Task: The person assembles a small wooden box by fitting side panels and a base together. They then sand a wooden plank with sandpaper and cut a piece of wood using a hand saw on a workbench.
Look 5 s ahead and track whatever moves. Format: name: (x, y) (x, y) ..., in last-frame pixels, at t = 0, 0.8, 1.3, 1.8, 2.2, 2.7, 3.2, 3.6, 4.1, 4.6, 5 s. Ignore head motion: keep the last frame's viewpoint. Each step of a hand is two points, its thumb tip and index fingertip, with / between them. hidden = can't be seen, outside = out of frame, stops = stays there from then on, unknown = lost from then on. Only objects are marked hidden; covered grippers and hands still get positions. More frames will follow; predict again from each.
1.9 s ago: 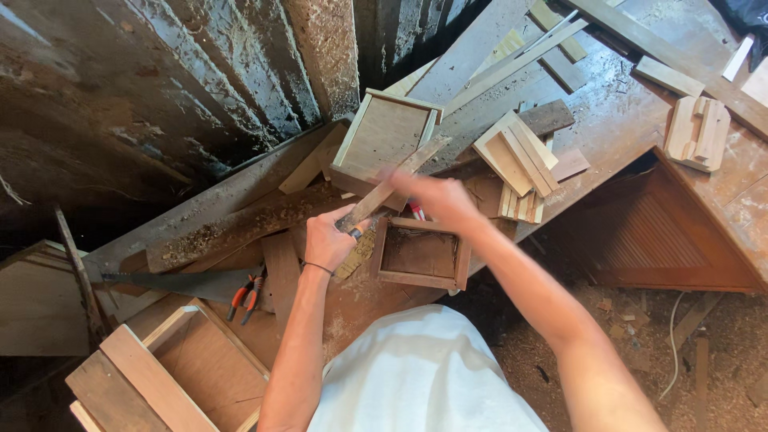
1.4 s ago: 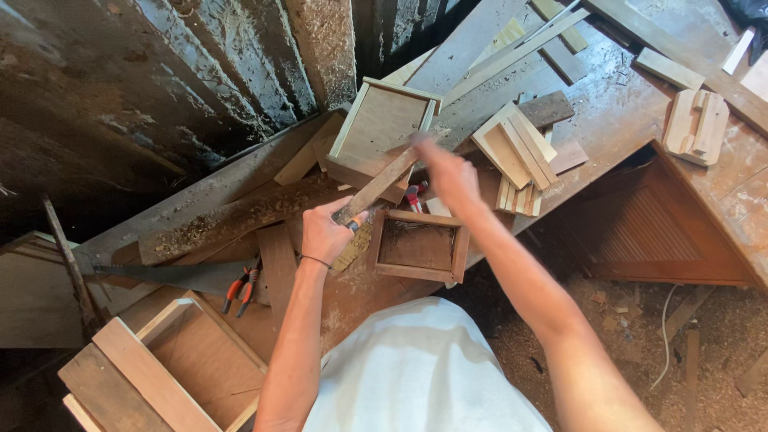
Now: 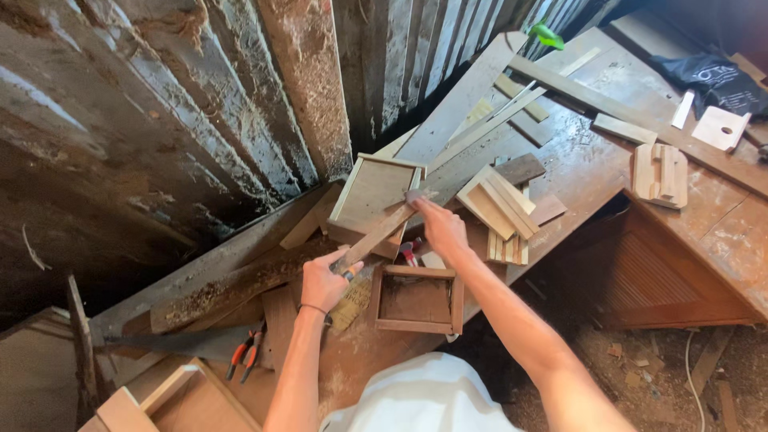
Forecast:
narrow wooden plank: (382, 230) (383, 228) (363, 210) (361, 204) (392, 216) (387, 250) (391, 242) (386, 233) stops
small piece of sandpaper: (415, 198) (437, 190) (387, 193) (385, 213) (406, 205) (401, 220) (427, 200) (385, 224) (427, 186) (391, 226) (404, 215)
left hand: (361, 264)/(346, 247) (359, 261)/(344, 244) (327, 208)/(330, 199) (385, 223)/(391, 219) (389, 249)/(371, 233) (390, 265)/(373, 256) (389, 262)/(372, 251) (389, 255)/(370, 247) (388, 255)/(370, 245) (393, 256)/(373, 247) (386, 261)/(376, 251)
right hand: (420, 219)/(407, 201) (451, 195)/(445, 183) (407, 202)/(393, 186) (399, 225)/(393, 207) (426, 230)/(415, 207) (432, 241)/(409, 222) (444, 224)/(423, 210) (426, 245)/(399, 225) (441, 221)/(422, 197) (425, 248)/(402, 227) (430, 240)/(417, 220)

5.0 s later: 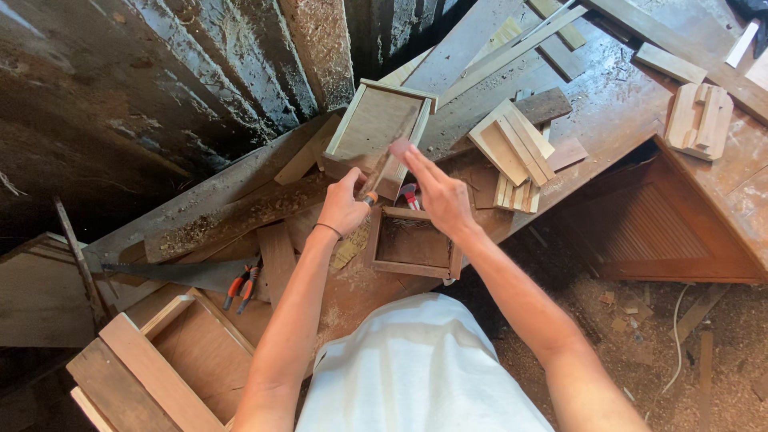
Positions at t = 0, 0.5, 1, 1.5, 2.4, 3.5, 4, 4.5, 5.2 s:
narrow wooden plank: (382, 166) (389, 164) (379, 177) (377, 178) (378, 179) (376, 181) (381, 180) (378, 187) (375, 189)
small piece of sandpaper: (400, 148) (376, 177) (412, 140) (403, 145) (415, 135) (390, 155) (425, 130) (372, 179) (374, 179)
left hand: (374, 196)/(365, 184) (369, 212)/(357, 178) (362, 202)/(345, 174) (364, 201)/(348, 177) (364, 200)/(351, 180) stops
right hand: (425, 178)/(412, 153) (411, 204)/(383, 179) (431, 165)/(403, 144) (423, 171)/(392, 149) (429, 165)/(402, 141) (424, 166)/(398, 146) (432, 162)/(407, 143) (415, 192)/(388, 170) (413, 195)/(384, 176)

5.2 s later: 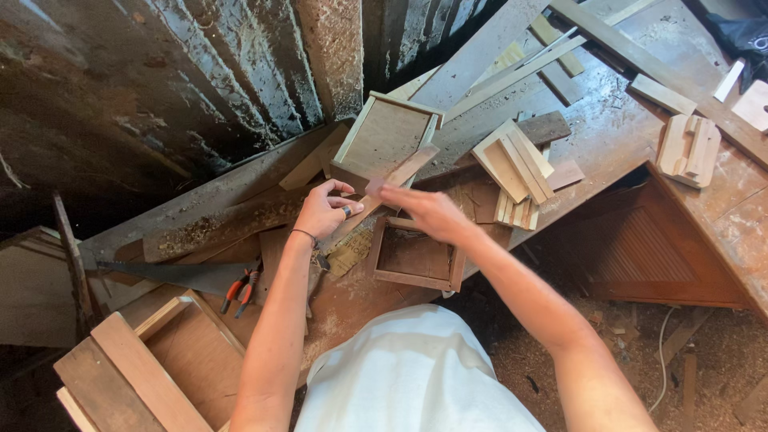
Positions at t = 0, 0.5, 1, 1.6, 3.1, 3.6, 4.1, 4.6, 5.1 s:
narrow wooden plank: (377, 198) (377, 187) (376, 186) (379, 188) (380, 184) (394, 142) (391, 149) (385, 130) (362, 183)
small piece of sandpaper: (376, 188) (395, 162) (388, 162) (372, 181) (370, 179) (422, 129) (406, 118) (380, 110) (391, 130)
left hand: (361, 208)/(352, 193) (360, 216)/(353, 188) (359, 215)/(352, 182) (358, 217)/(349, 185) (362, 212)/(359, 190) (377, 197)/(365, 183) (399, 193)/(385, 178) (369, 175)/(332, 137) (358, 191)/(346, 183)
right hand: (414, 205)/(386, 185) (414, 181)/(396, 161) (414, 185)/(386, 161) (412, 183)/(384, 165) (409, 188)/(377, 170) (435, 144)/(433, 129) (411, 119)/(403, 106) (392, 117)/(378, 107) (419, 150)/(400, 129)

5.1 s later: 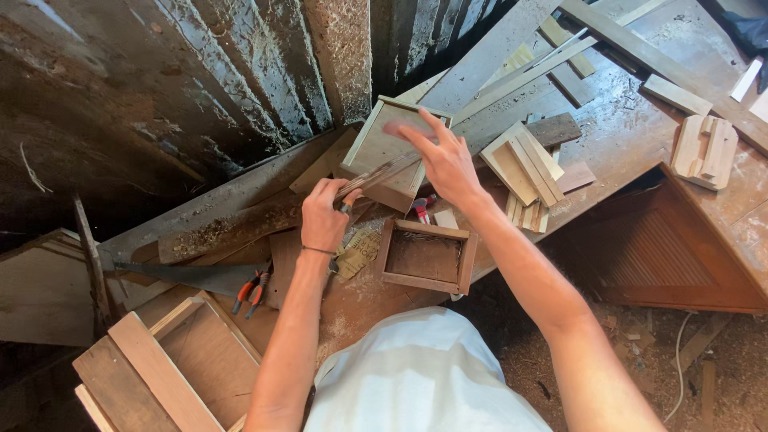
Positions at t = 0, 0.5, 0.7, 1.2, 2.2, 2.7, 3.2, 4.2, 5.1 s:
narrow wooden plank: (364, 182) (388, 179) stops
small piece of sandpaper: (394, 128) (421, 138) (363, 186) (435, 134) (427, 143) (379, 184) (398, 161) (370, 190) (404, 160)
left hand: (360, 191)/(347, 183) (362, 209)/(354, 203) (363, 208)/(354, 202) (358, 212)/(351, 203) (359, 216)/(354, 206) (363, 216)/(358, 205) (360, 214)/(355, 203) (361, 211)/(357, 200) (367, 212)/(356, 204)
right hand: (422, 148)/(403, 128) (428, 176)/(407, 148) (416, 193)/(385, 170) (441, 177)/(415, 150) (438, 178)/(416, 156) (423, 198)/(393, 173) (421, 187)/(393, 164) (409, 203)/(381, 182) (425, 179)/(396, 159)

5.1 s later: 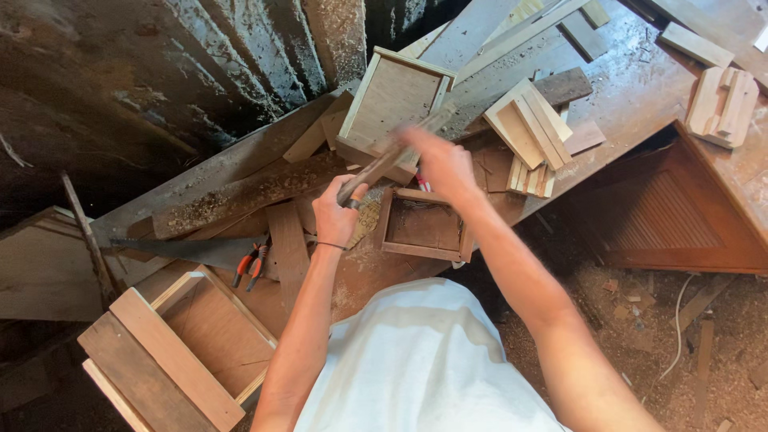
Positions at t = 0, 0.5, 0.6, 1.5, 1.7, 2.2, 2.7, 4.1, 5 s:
small piece of sandpaper: (404, 133) (366, 166) (373, 164) (427, 128) (423, 126) (422, 118) (375, 156) (379, 170) (398, 149)
left hand: (365, 188)/(353, 180) (347, 182)/(350, 178) (348, 181)/(350, 176) (366, 201)/(353, 181) (365, 191)/(360, 184) (367, 196)/(360, 188) (366, 197)/(359, 190) (369, 196)/(360, 196) (372, 196)/(367, 191)
right hand: (426, 154)/(396, 132) (414, 184)/(384, 163) (414, 182)/(389, 159) (448, 154)/(433, 132) (444, 154)/(426, 130) (438, 146)/(410, 127) (421, 167)/(378, 146) (408, 196)/(378, 179) (441, 156)/(408, 137)

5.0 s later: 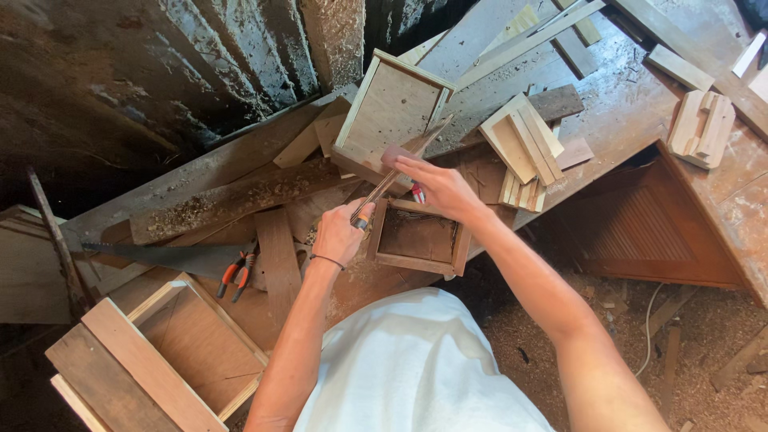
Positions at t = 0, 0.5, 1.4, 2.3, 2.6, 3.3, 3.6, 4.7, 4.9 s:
small piece of sandpaper: (397, 157) (465, 108) (413, 150) (440, 126) (406, 150) (375, 177) (427, 129) (390, 155) (386, 159)
left hand: (370, 205)/(364, 198) (371, 205)/(365, 199) (368, 204)/(363, 201) (370, 206)/(366, 202) (370, 203)/(367, 200) (369, 200)/(366, 199) (367, 200)/(364, 197) (368, 201)/(350, 187) (367, 203)/(350, 189)
right hand: (440, 166)/(408, 146) (472, 139)/(451, 113) (440, 174)/(419, 148) (452, 149)/(433, 127) (445, 158)/(419, 140) (422, 186)/(395, 168) (440, 152)/(417, 129) (425, 188)/(397, 162) (424, 183)/(393, 167)

